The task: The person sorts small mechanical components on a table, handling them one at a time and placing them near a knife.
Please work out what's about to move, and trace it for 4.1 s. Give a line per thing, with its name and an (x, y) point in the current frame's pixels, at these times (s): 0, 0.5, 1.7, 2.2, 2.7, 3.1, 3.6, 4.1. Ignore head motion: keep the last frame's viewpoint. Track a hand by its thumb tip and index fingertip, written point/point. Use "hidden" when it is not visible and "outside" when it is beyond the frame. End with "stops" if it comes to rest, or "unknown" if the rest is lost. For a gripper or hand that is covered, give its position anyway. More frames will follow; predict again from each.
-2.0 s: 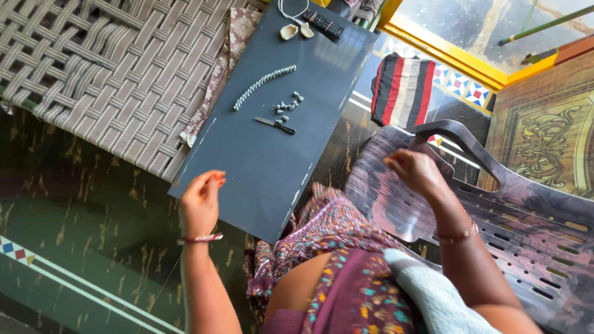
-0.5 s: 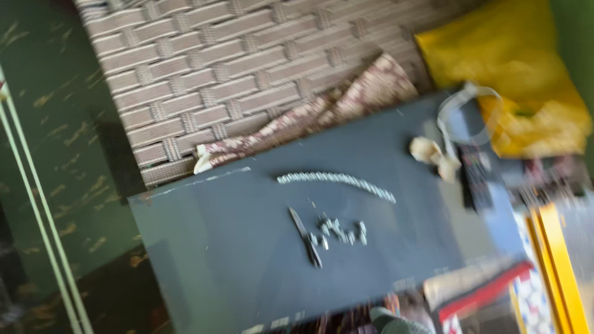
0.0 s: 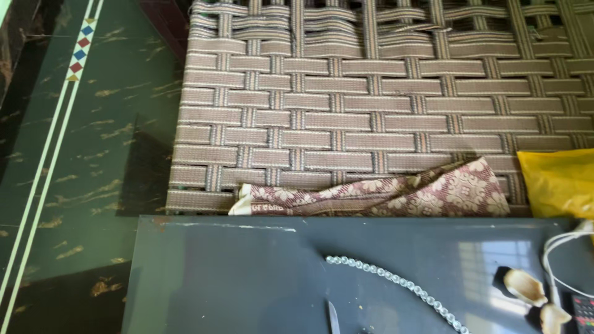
grey metal table: (362, 288) (362, 288) (362, 288) (362, 288) (362, 288) outside outside outside
right hand: (411, 288)/(414, 285) (409, 305)/(411, 297) outside outside outside outside outside outside

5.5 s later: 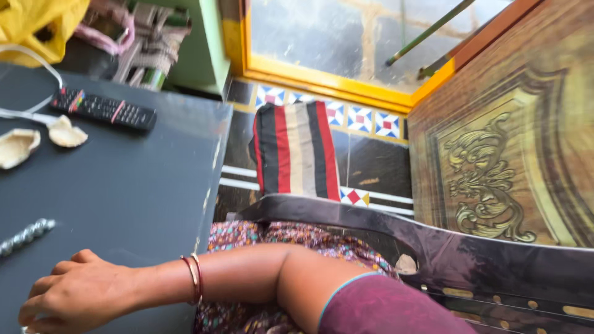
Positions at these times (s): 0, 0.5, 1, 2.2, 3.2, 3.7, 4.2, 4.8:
right hand: outside/(30, 322) (13, 332)/(10, 328) outside outside outside outside outside outside

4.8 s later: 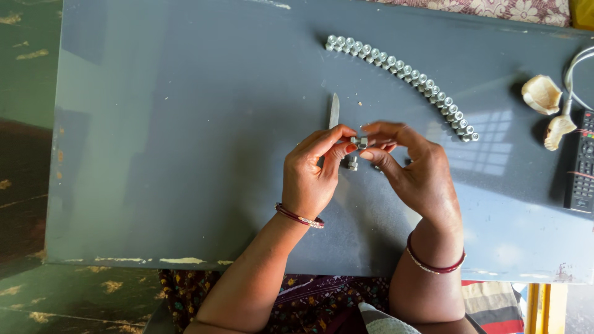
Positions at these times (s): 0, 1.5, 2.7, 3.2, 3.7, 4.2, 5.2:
silver bolt with nut: (359, 143) (371, 143) (373, 143) (373, 142) (375, 143) (376, 142) (489, 159)
left hand: (349, 141)/(351, 128) (345, 143)/(353, 134) (348, 143)/(355, 137) stops
right hand: (361, 156)/(370, 129) (355, 166)/(364, 134) (362, 160)/(367, 137) (364, 160)/(370, 133) (369, 159)/(372, 134) (369, 155)/(375, 131) (477, 166)/(486, 158)

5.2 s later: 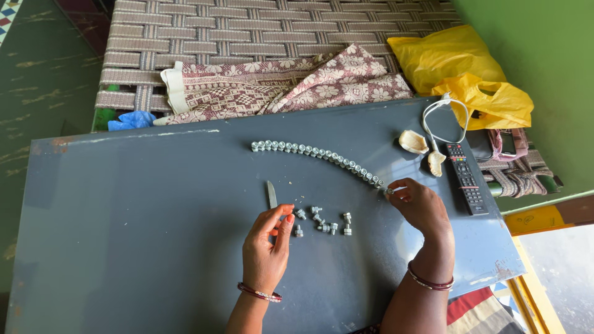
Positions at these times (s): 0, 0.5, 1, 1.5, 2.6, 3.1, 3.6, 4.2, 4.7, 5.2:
silver bolt with nut: hidden hidden hidden hidden hidden (315, 211) (312, 218) (313, 223) (309, 223) (306, 219)
left hand: (289, 216)/(291, 207) (289, 217)/(290, 209) (290, 216)/(290, 209) (310, 226)/(303, 210) (329, 240)/(337, 234) (295, 219)/(293, 219) (309, 222)/(302, 208) (307, 223)/(307, 215) (305, 222)/(306, 218) (302, 221)/(302, 213)
right hand: (389, 196)/(393, 188) (385, 194)/(389, 185) (383, 199)/(392, 181) (342, 197)/(348, 185) (323, 214)/(319, 198) (321, 218)/(315, 202) (318, 223)/(313, 203) (316, 233)/(310, 216) (315, 233)/(309, 217) (313, 233)/(310, 211)

